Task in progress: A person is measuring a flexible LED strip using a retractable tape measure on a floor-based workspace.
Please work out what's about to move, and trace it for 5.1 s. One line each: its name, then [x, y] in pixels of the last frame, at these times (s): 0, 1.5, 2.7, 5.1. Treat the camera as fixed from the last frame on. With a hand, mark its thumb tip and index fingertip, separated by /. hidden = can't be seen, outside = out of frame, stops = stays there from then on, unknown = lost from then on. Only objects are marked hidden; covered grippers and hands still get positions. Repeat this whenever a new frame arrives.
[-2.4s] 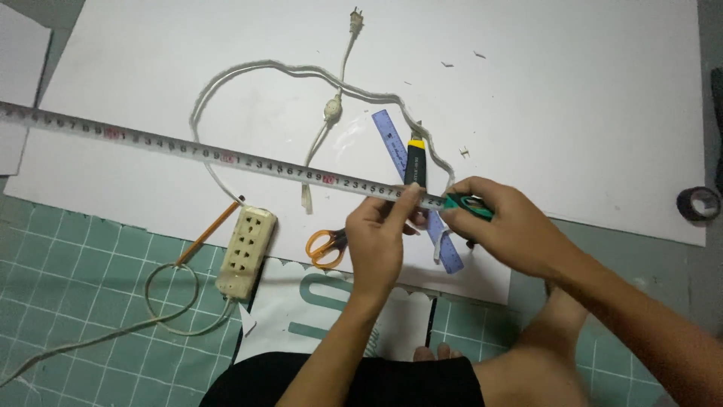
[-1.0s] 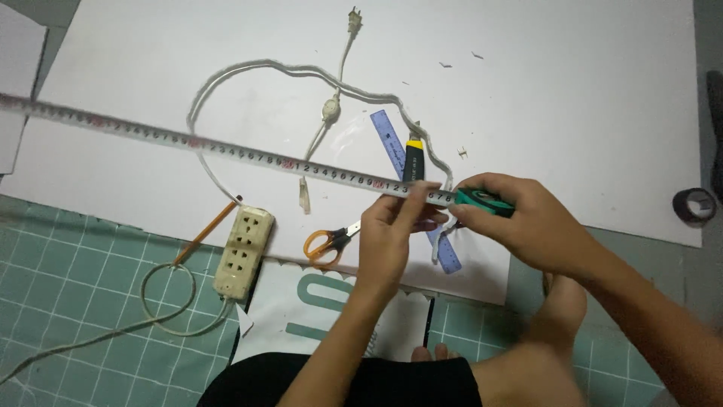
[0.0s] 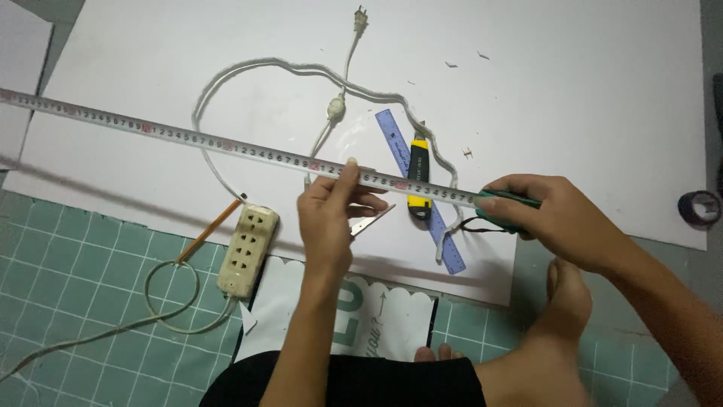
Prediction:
green retractable tape measure: [505, 207] [495, 218] [640, 247] hidden
left hand: [349, 166]/[362, 180] [396, 183]/[408, 196] [342, 263]/[339, 256] [448, 253]/[456, 218]
right hand: [486, 208]/[481, 211] [478, 218]/[467, 220] [648, 234]/[633, 230] unknown

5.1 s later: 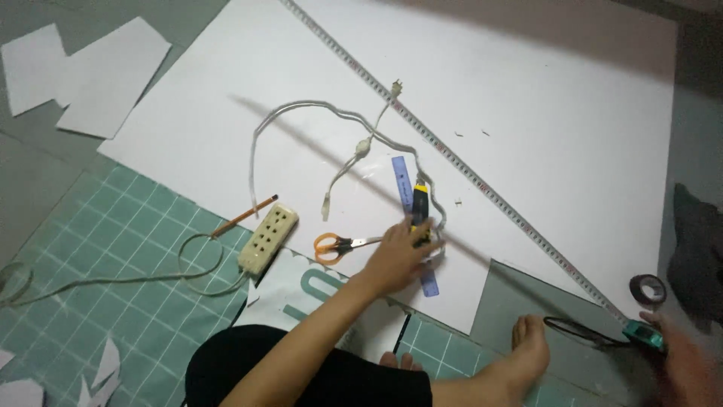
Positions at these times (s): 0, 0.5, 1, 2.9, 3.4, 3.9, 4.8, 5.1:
green retractable tape measure: hidden hidden [667, 362] hidden hidden [630, 312] [625, 309] [631, 314]
white flexible LED strip: [339, 111] [351, 86] [365, 75] [391, 61] [430, 64] stops
black and yellow utility knife: [420, 208] [401, 167] [395, 151] [398, 115] stops
short white cord with plug: [363, 148] [363, 148] [383, 134] [406, 88] stops
blue plastic ruler: [415, 226] [399, 215] [406, 186] stops
left hand: [428, 267]/[440, 239] [396, 212]/[406, 197] [371, 178]/[366, 162] [332, 133]/[321, 123] [346, 142]/[342, 131] [315, 203]/[312, 194] [384, 220]/[381, 191] [390, 218]/[383, 196]

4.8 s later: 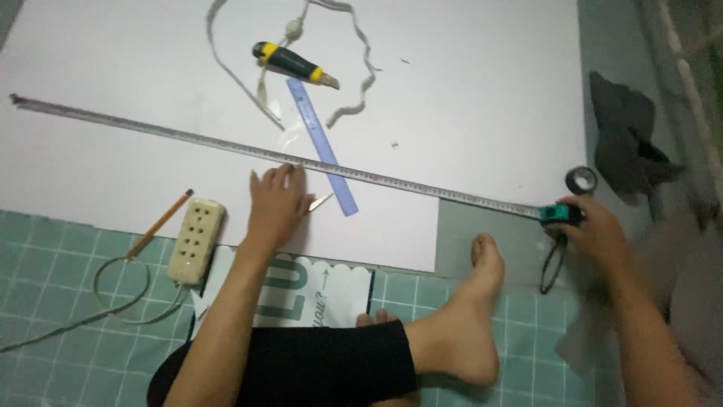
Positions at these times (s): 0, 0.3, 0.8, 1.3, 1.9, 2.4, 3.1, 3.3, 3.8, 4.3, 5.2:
green retractable tape measure: [560, 214] [566, 216] [572, 228] stops
white flexible LED strip: [339, 6] [339, 6] [339, 6] outside outside [306, 49] [337, 100] [361, 123] [345, 135] [337, 162] [299, 147]
left hand: [311, 196]/[298, 165] [316, 192]/[302, 171] [288, 180]/[293, 168] [286, 178]/[292, 172] [286, 179]/[295, 171] [290, 178]/[298, 173] [290, 144]/[341, 146] [362, 157]/[382, 170] [423, 170]/[407, 165] [432, 193]/[407, 186] [432, 220]/[391, 134]
right hand: [558, 232]/[562, 205] [555, 232]/[566, 201] [446, 148]/[444, 132] [343, 125]/[330, 119] [340, 91]/[327, 93] [385, 62]/[386, 45] [509, 153]/[511, 141] [519, 173]/[522, 160] [529, 217]/[532, 190] [552, 208]/[512, 191] [489, 238]/[486, 220]

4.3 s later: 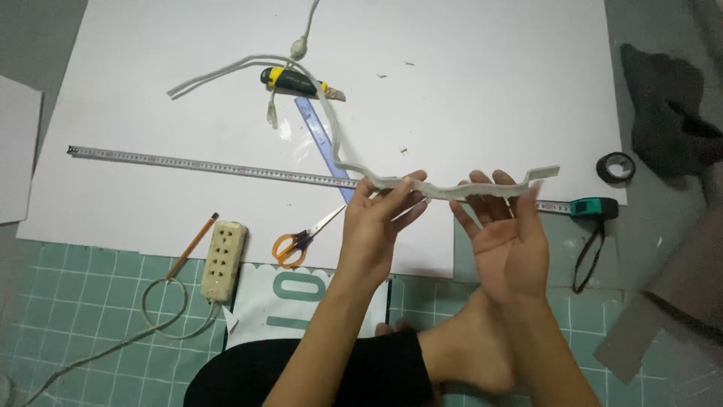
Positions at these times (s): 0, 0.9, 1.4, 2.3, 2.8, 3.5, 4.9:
white flexible LED strip: [338, 162] [297, 150] [278, 172] [278, 171] [272, 172] [287, 176] [323, 180]
left hand: [406, 182]/[390, 178] [383, 207]/[360, 130] [406, 231]/[398, 203] [416, 228]/[414, 211] [430, 224]/[430, 211] [371, 200]/[373, 187] [396, 195]/[388, 185]
right hand: [539, 189]/[499, 174] [464, 222]/[460, 205] [447, 242]/[438, 233] [479, 234]/[466, 233] [439, 231]/[436, 219] [474, 224]/[471, 215] [432, 208]/[424, 194]

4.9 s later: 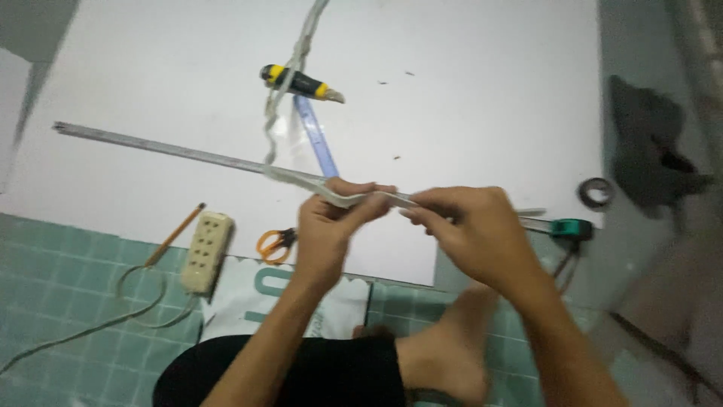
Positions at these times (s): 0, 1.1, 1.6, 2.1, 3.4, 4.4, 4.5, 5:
white flexible LED strip: [311, 184] [298, 213] [334, 188] [335, 190] [324, 202] [314, 200] [315, 198] [336, 183]
left hand: [382, 202]/[375, 192] [359, 203]/[361, 196] [325, 184]/[350, 161] [319, 184]/[317, 166] [321, 198]/[294, 135] [314, 200]/[268, 127] [316, 199]/[275, 127] [288, 168]/[317, 162]
right hand: [416, 216]/[410, 202] [392, 222]/[391, 224] [441, 202]/[441, 193] [413, 226]/[414, 214] [395, 224]/[404, 199] [401, 222]/[394, 214] [404, 214]/[397, 213] [457, 197]/[452, 198]

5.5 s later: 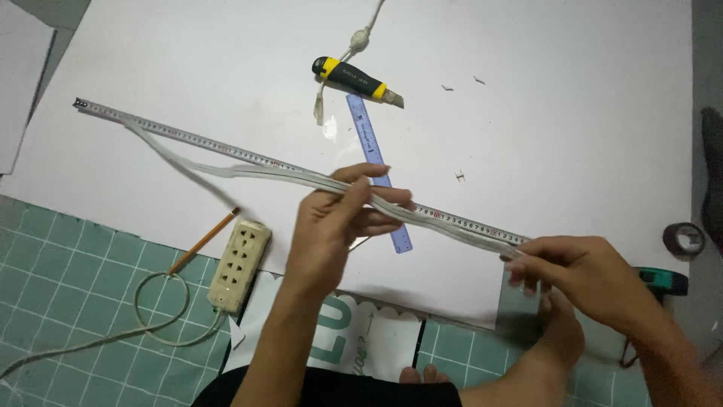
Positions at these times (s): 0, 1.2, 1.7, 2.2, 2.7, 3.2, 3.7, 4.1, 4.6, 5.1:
white flexible LED strip: [384, 206] [319, 194] [300, 190] [274, 192] [271, 191] [269, 195] [286, 150] [283, 162] [297, 155] [301, 173]
left hand: [361, 182]/[383, 170] [416, 219]/[419, 202] [402, 217]/[395, 215] [423, 215]/[427, 205] [406, 225]/[414, 212] [409, 218]/[413, 205] [378, 189]/[390, 175] [400, 201]/[402, 190] [388, 187]/[386, 156] [409, 203]/[408, 189]
right hand: [519, 265]/[509, 274] [496, 237]/[478, 241] [484, 242]/[467, 222] [459, 254]/[449, 259] [479, 216]/[462, 232] [467, 228]/[452, 220] [497, 225]/[478, 218] [472, 232]/[458, 230] [503, 222]/[491, 218] [471, 231]/[458, 216]

